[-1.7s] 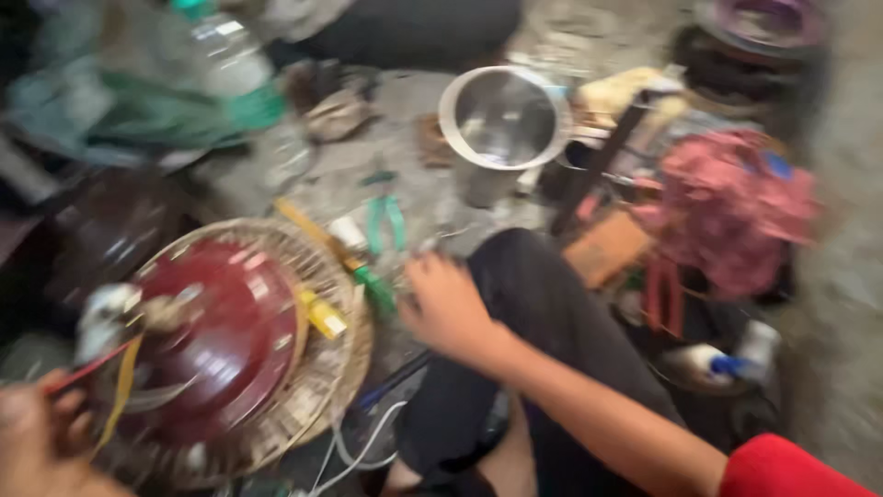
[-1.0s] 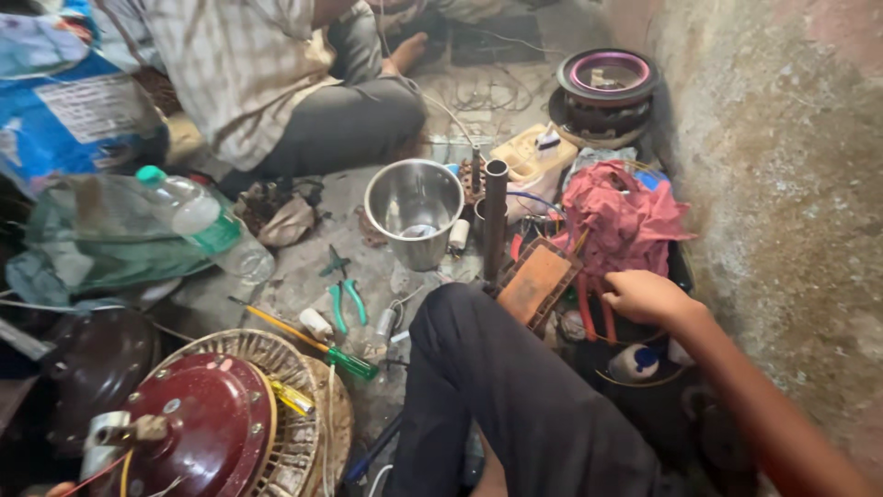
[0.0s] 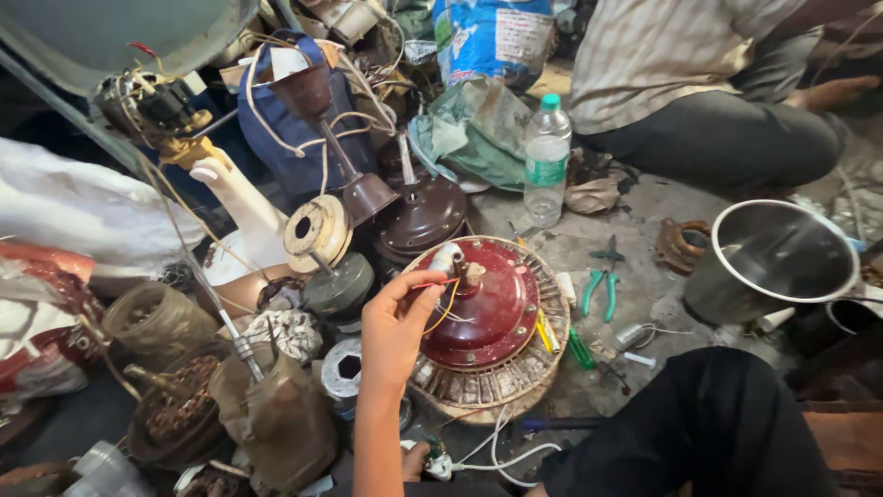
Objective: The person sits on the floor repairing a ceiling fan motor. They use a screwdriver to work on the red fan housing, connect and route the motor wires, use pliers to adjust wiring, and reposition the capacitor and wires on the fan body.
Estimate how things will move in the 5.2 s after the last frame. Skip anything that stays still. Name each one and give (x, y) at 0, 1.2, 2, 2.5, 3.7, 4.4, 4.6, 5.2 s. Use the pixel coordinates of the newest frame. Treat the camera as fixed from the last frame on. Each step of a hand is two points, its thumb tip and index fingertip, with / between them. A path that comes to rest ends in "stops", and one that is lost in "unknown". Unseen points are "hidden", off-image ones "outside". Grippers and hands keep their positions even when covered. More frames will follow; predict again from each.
red-handled wire stripper pliers: hidden hidden (534, 323) (525, 313) stops
thin red and yellow motor wires: (448, 294) (450, 294) (460, 291) (460, 295) (471, 294) (477, 292) stops
left hand: (435, 291)/(440, 277) (445, 278)/(447, 274) (480, 287)/(479, 281) (485, 288)/(482, 283) stops
right hand: (832, 412)/(816, 380) (741, 482)/(708, 459) (544, 345)/(542, 286) (530, 339)/(537, 286) (528, 339)/(533, 272) (532, 335)/(533, 273) (531, 334)/(530, 269) (536, 323)/(533, 290)

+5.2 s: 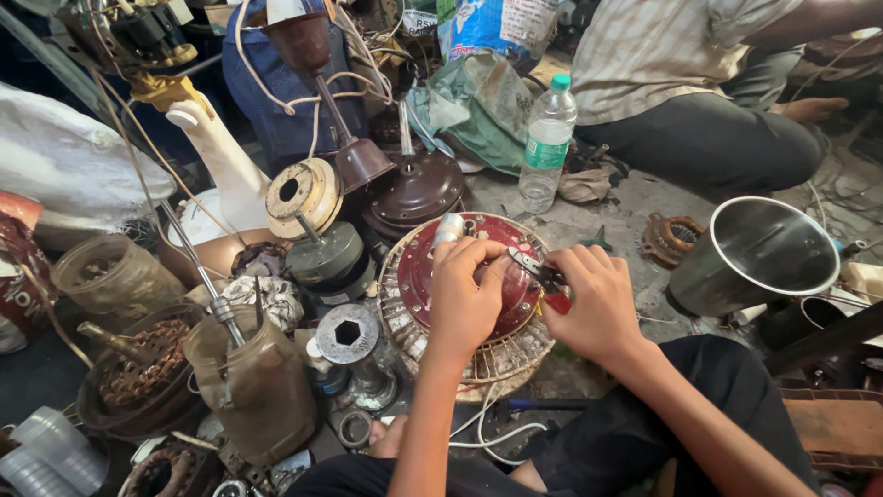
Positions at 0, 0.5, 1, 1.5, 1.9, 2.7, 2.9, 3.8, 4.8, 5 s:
red-handled wire stripper pliers: (546, 280) (530, 289) (537, 287) (544, 279) (612, 283) (609, 328) (575, 311) (541, 282) (593, 276) (610, 397)
thin red and yellow motor wires: (497, 258) (489, 259) (497, 261) (496, 258) (489, 263) (479, 286) (502, 254) (498, 259) (488, 257) (484, 259)
left hand: (507, 260)/(504, 256) (503, 256)/(501, 256) (509, 261)/(507, 258) (508, 262)/(506, 257) (510, 255)/(509, 254) (487, 274)/(488, 255) (504, 265)/(513, 253) (505, 259)/(504, 257) (498, 251)/(498, 243) (491, 259)/(486, 235)
right hand: (548, 298)/(548, 264) (522, 315)/(525, 292) (530, 315)/(548, 246) (539, 304)/(548, 262) (593, 305)/(589, 260) (596, 345)/(600, 304) (568, 331)/(574, 289) (538, 305)/(551, 272) (569, 296)/(576, 283) (599, 408)/(625, 366)

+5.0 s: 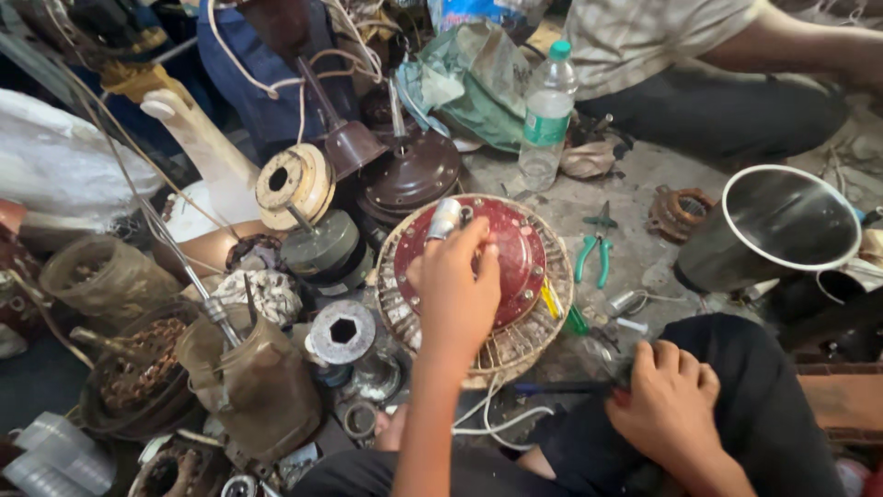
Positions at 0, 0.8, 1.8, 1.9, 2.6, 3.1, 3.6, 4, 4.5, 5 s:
red-handled wire stripper pliers: (618, 384) (602, 412) stops
left hand: (489, 249)/(483, 223) (485, 248)/(489, 233) (495, 246)/(489, 238) (494, 246)/(489, 238) (494, 242)/(490, 234) (476, 250)/(483, 236) (478, 251)/(487, 242) stops
right hand: (607, 393)/(633, 350) (513, 239)/(508, 222) (519, 245)/(508, 225) (518, 248)/(507, 223) (517, 250)/(509, 233) (513, 246)/(504, 232) stops

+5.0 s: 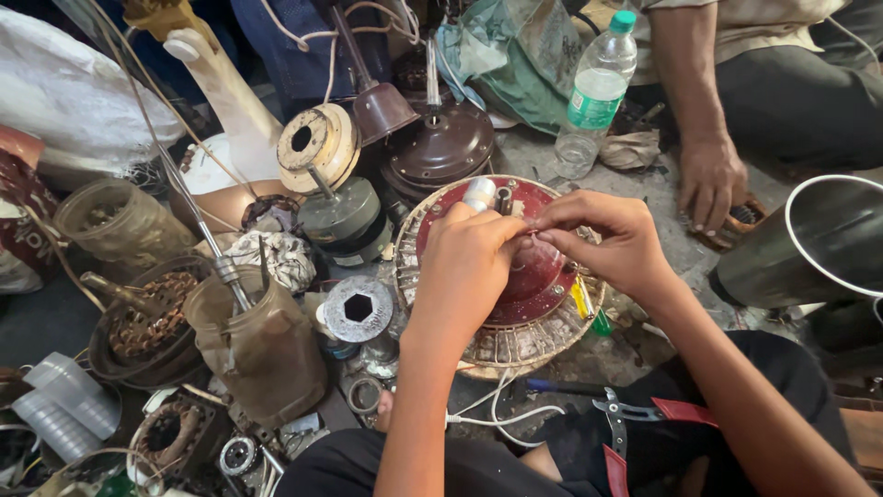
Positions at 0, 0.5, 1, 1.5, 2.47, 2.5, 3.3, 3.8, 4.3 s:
yellow screwdriver: (581, 297) (581, 297) (581, 297) (581, 297) (570, 303) (570, 302) (614, 259) (608, 228) (609, 245)
thin red and yellow motor wires: (526, 232) (507, 233) (514, 237) (510, 236) (500, 231) (501, 231) (500, 229) (503, 232) (509, 229)
left hand: (517, 243)/(524, 231) (497, 241)/(502, 220) (516, 246)/(511, 226) (511, 244)/(500, 241) (500, 243)/(484, 246) (499, 243)/(484, 245) (502, 242)/(489, 244) (514, 240)/(499, 239) (516, 239)/(500, 240)
right hand: (550, 236)/(544, 220) (543, 231)/(546, 214) (541, 239)/(545, 230) (584, 256)/(597, 233) (579, 318)/(580, 266) (579, 319)/(580, 266) (650, 268)/(642, 247) (637, 232)/(645, 214) (608, 256)/(633, 243)

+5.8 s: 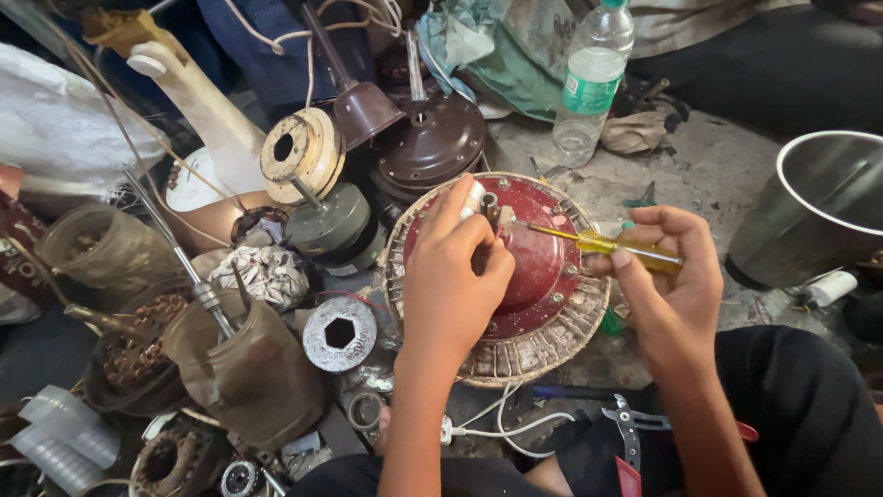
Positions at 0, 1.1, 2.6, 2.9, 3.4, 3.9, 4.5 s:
yellow screwdriver: (613, 247) (612, 234) (616, 239) (613, 227) (612, 231) stops
red ceiling fan motor: (517, 260) (509, 264) (512, 261) (511, 261) (523, 255) (534, 249) (535, 250)
left hand: (498, 247)/(483, 249) (497, 245)/(487, 239) (509, 246)/(488, 251) (512, 243)/(476, 224) (513, 232)/(482, 183) (515, 225)/(491, 184) (517, 226)/(493, 184)
right hand: (628, 248)/(639, 217) (620, 233)/(632, 207) (615, 233)/(635, 207) (606, 241)/(621, 207) (610, 223)/(626, 197) (604, 243)/(622, 204) (599, 249)/(632, 194)

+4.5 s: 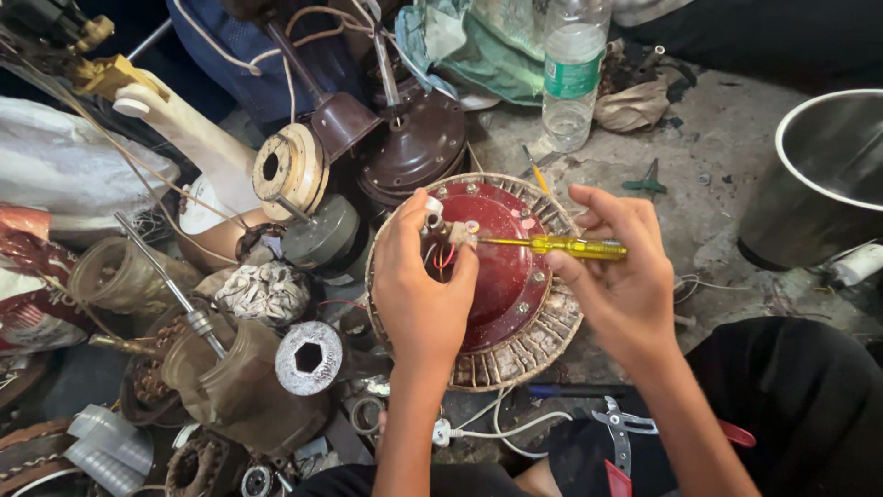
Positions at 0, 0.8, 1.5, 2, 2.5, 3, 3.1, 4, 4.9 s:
yellow screwdriver: (566, 247) (542, 245) (538, 255) (629, 249) (485, 327) (568, 292) (557, 302) (588, 313) (582, 302)
red ceiling fan motor: (480, 268) (475, 261) (470, 263) (460, 277) (447, 283) (445, 290) (445, 290) (441, 291) (449, 285)
thin red and yellow motor wires: (441, 258) (429, 251) (429, 251) (431, 276) (438, 294) (469, 281) (469, 287) (482, 280) (486, 275)
left hand: (463, 243)/(428, 206) (449, 236)/(417, 192) (451, 237)/(421, 196) (419, 242)/(424, 211) (416, 281)/(406, 233) (431, 330)/(434, 311) (429, 335)/(430, 319) (432, 272)/(425, 260) (451, 306)/(426, 313)
right hand: (549, 261)/(577, 202) (538, 258)/(560, 213) (527, 245)/(563, 216) (658, 206)/(649, 211) (446, 331)/(469, 307) (525, 301)/(533, 293) (519, 312)/(527, 299) (555, 309)/(561, 295) (546, 295)/(555, 273)

